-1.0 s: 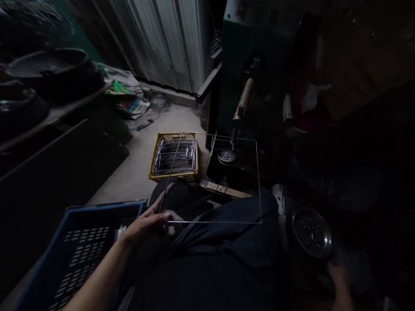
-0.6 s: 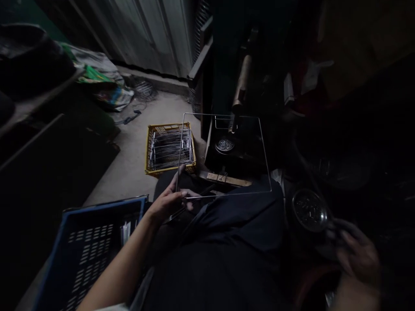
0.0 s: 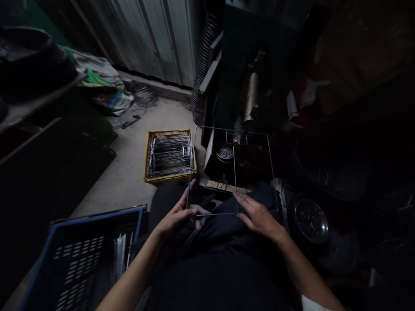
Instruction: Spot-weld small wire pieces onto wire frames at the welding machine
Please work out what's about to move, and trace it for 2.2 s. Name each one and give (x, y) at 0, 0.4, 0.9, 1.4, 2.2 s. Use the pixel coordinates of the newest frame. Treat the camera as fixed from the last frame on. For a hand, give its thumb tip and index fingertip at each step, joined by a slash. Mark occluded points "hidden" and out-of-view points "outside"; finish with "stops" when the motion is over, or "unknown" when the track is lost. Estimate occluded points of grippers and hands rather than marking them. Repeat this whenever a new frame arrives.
rectangular wire frame: (232, 172) (236, 174) (237, 171) (233, 159) (236, 122)
straight wire rod: (235, 177) (240, 177) (240, 175) (238, 164) (237, 124)
left hand: (199, 210)/(190, 184) (199, 211)/(192, 185) (200, 207)/(192, 182) (201, 191)/(195, 168) (207, 143)/(202, 127)
right hand: (239, 214)/(233, 192) (244, 218)/(237, 195) (244, 214)/(238, 191) (242, 197)/(238, 177) (245, 147)/(243, 136)

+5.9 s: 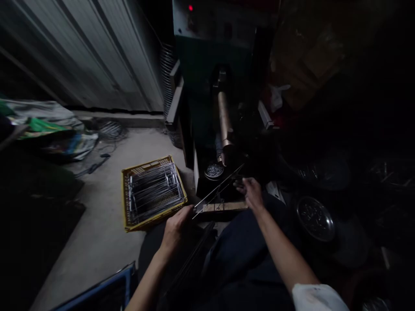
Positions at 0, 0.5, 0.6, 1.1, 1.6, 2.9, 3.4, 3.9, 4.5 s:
rectangular wire frame: (219, 190) (209, 189) (209, 187) (209, 185) (208, 183) hidden hidden hidden (224, 177)
small wire pin: (239, 180) (225, 174) (224, 172) (225, 169) (225, 170) hidden hidden hidden hidden
small wire pin: hidden hidden hidden hidden hidden hidden (318, 214) (289, 191) (220, 189)
left hand: (191, 215)/(197, 209) (177, 222)/(188, 211) (176, 223)/(186, 210) (176, 221)/(187, 205) (181, 211)/(187, 206) unknown
right hand: (244, 176)/(247, 179) (225, 175)/(229, 176) (224, 174)/(228, 175) (225, 171)/(228, 172) (225, 169)/(228, 172) (321, 213)/(318, 211) (317, 214)/(316, 213) (288, 194)/(284, 189) (217, 187)/(219, 190)

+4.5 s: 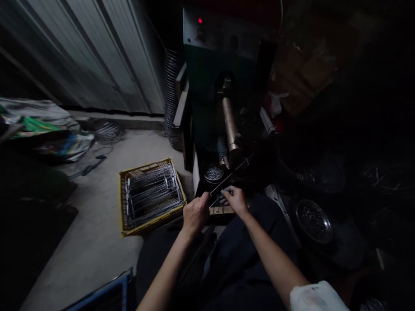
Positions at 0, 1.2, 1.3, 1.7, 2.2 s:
rectangular wire frame: (227, 180) (233, 165) (233, 165) (233, 166) (238, 163)
small wire pin: (223, 191) (229, 171) (229, 171) (230, 169) (234, 168)
left hand: (206, 198)/(207, 200) (210, 188)/(214, 188) (210, 187)/(214, 187) (212, 184)/(214, 185) (219, 175)/(219, 177)
right hand: (221, 189)/(223, 192) (229, 174)/(230, 174) (229, 173)/(229, 173) (229, 171)/(228, 173) (234, 168)/(233, 172)

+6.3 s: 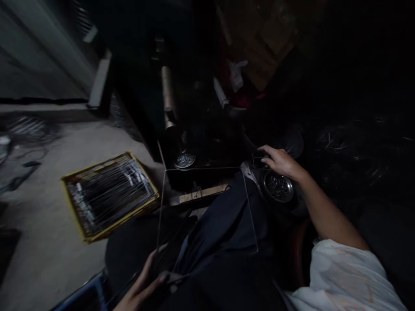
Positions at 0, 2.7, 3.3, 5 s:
rectangular wire frame: (206, 214) (204, 206) (202, 203) (184, 215)
U-shaped wire piece: (258, 155) (195, 164) (193, 160) (179, 168)
left hand: (160, 270)/(158, 250) (176, 270)/(172, 236) (175, 266)/(172, 234) (146, 290)/(144, 257)
right hand: (262, 160)/(256, 151) (198, 150)/(204, 153) (197, 147)/(202, 150) (208, 147)/(212, 152)

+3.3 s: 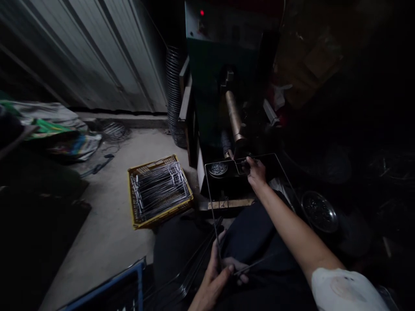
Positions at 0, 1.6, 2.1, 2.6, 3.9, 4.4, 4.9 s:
rectangular wire frame: (252, 210) (237, 218) (239, 210) (241, 203) hidden hidden (246, 193)
U-shaped wire piece: (242, 168) (230, 174) (234, 169) (239, 164) hidden hidden (240, 158)
left hand: (231, 265)/(220, 234) (208, 280)/(196, 249) unknown
right hand: (247, 156)/(250, 160) (260, 158)/(261, 163) (326, 203)/(324, 203) (315, 205)/(316, 205) unknown

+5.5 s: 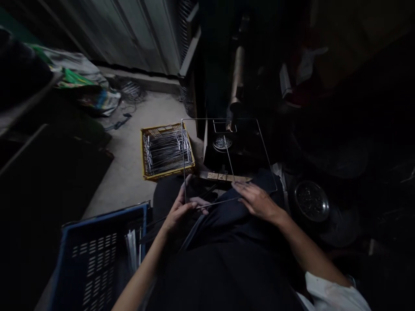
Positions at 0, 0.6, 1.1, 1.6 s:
rectangular wire frame: (226, 159) (228, 161) (229, 159) (227, 134)
U-shaped wire piece: (223, 128) (228, 127) (230, 126) (224, 101)
straight wire rod: (230, 164) (233, 164) (234, 160) (232, 142)
left hand: (197, 203)/(189, 178) (196, 202)/(191, 180) (198, 199)/(194, 178) (198, 169)/(193, 149)
right hand: (241, 199)/(230, 185) (242, 200)/(231, 187) (243, 198)/(233, 185) (238, 169)/(234, 156)

